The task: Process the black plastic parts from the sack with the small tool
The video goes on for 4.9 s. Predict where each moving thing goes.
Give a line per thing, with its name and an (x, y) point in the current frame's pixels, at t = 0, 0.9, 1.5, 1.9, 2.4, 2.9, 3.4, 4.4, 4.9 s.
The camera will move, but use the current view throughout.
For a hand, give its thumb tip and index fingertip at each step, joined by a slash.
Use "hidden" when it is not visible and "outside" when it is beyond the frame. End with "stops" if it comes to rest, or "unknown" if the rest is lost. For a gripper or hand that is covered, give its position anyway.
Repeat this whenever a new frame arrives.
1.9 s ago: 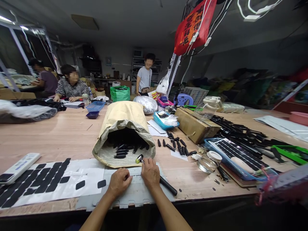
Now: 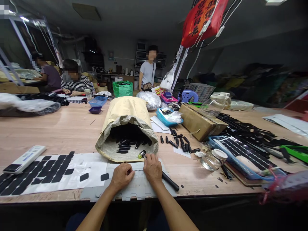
small hammer with yellow tip and black handle: (160, 172) (160, 173) (160, 172) (160, 175) (153, 182) (156, 176) (162, 172) stops
black plastic part: hidden (122, 152) (127, 156) (133, 167) (133, 166) (133, 166) (132, 164) (139, 182) (131, 201)
left hand: (134, 171)/(132, 173) (136, 176)/(139, 177) (128, 158)/(127, 157) (135, 169)/(134, 166) (136, 169)/(135, 166) (135, 169)/(134, 167) (132, 162)/(132, 168) (140, 187)/(139, 186) unknown
right hand: (146, 159)/(146, 158) (146, 159)/(146, 157) (146, 159)/(146, 157) (147, 160)/(145, 157) (145, 167)/(142, 164) (145, 161)/(142, 159) (148, 160)/(147, 158) stops

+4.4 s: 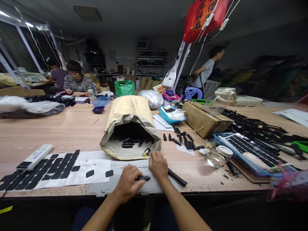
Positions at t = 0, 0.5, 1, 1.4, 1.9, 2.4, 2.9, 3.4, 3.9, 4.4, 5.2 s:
small hammer with yellow tip and black handle: (166, 169) (165, 168) (166, 168) (165, 168) (165, 168) (165, 170) (154, 174) (162, 168) (165, 167) stops
black plastic part: (142, 178) (136, 195) (130, 211) hidden hidden hidden hidden hidden hidden hidden hidden
black plastic part: hidden hidden (127, 146) (128, 146) (136, 158) (136, 161) (136, 161) (137, 161) (137, 158) stops
right hand: (151, 157)/(151, 155) (151, 157)/(151, 155) (151, 157)/(151, 155) (151, 157)/(151, 155) (151, 157)/(151, 155) (153, 155)/(151, 153) (145, 160)/(142, 159) (148, 153)/(146, 151) (151, 155)/(150, 153) stops

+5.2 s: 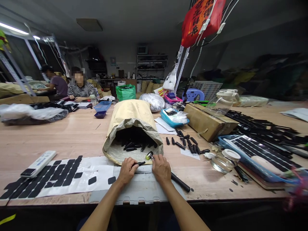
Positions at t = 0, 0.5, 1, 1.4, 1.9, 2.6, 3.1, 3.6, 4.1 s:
black plastic part: (139, 164) (133, 225) hidden hidden hidden hidden hidden hidden hidden
black plastic part: hidden (131, 151) (131, 151) (132, 151) (140, 168) stops
left hand: (138, 166)/(139, 168) outside/(139, 226) unknown

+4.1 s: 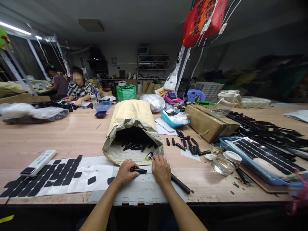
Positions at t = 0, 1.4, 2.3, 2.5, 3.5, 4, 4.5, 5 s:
small hammer with yellow tip and black handle: (169, 174) (169, 173) (169, 176) (162, 177) (170, 172) stops
black plastic part: (139, 170) (139, 168) (139, 168) (139, 168) (139, 168) (138, 163) (137, 169) (137, 217)
left hand: (138, 173)/(139, 170) (137, 170)/(138, 167) (137, 170)/(139, 167) (138, 170)/(139, 167) (138, 170)/(138, 168) (136, 163)/(134, 170) (137, 171)/(136, 169) (143, 209)/(142, 214)

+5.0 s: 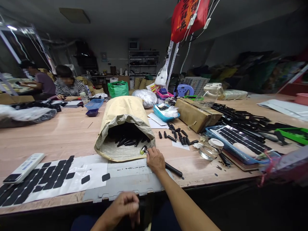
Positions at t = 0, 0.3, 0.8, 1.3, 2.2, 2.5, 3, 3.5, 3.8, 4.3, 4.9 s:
small hammer with yellow tip and black handle: (162, 162) (162, 163) (162, 162) (162, 162) (153, 172) (149, 174) (164, 165) stops
black plastic part: (133, 209) (128, 214) hidden hidden hidden hidden hidden hidden hidden hidden hidden
black plastic part: hidden hidden (122, 142) (130, 156) (132, 162) (131, 161) (132, 160) (114, 149) (135, 222) hidden hidden
left hand: (138, 200)/(137, 205) (135, 212)/(131, 222) (126, 145)/(125, 143) (131, 156)/(130, 155) (135, 164)/(134, 161) (135, 164)/(134, 162) (134, 162)/(134, 161) (112, 152)/(116, 152) (133, 228)/(134, 220) (142, 170)/(144, 168) (133, 153)/(132, 152)
right hand: (148, 153)/(148, 153) (148, 153)/(148, 153) (148, 153)/(148, 153) (148, 153)/(148, 152) (142, 160)/(139, 161) (139, 160)/(136, 161) (149, 154)/(149, 154) stops

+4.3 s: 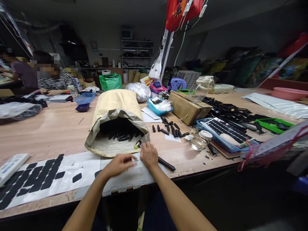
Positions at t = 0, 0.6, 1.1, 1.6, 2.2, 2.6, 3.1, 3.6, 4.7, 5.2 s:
small hammer with yellow tip and black handle: (156, 157) (156, 157) (156, 158) (146, 164) (154, 158) stops
black plastic part: hidden (125, 147) (126, 157) (126, 156) (127, 157) (126, 156) (126, 156) (126, 157) (126, 157) (132, 194)
left hand: (135, 165)/(137, 163) (126, 148)/(126, 147) (128, 158)/(128, 156) (128, 159)/(128, 156) (129, 160)/(128, 157) (128, 157)/(128, 157) (128, 156)/(127, 156) (128, 158)/(127, 157) (128, 158)/(127, 158) (133, 191)/(135, 191)
right hand: (142, 148)/(142, 148) (142, 148)/(142, 147) (142, 148)/(141, 147) (135, 154)/(133, 154) (139, 148)/(138, 148) (140, 150)/(140, 149) stops

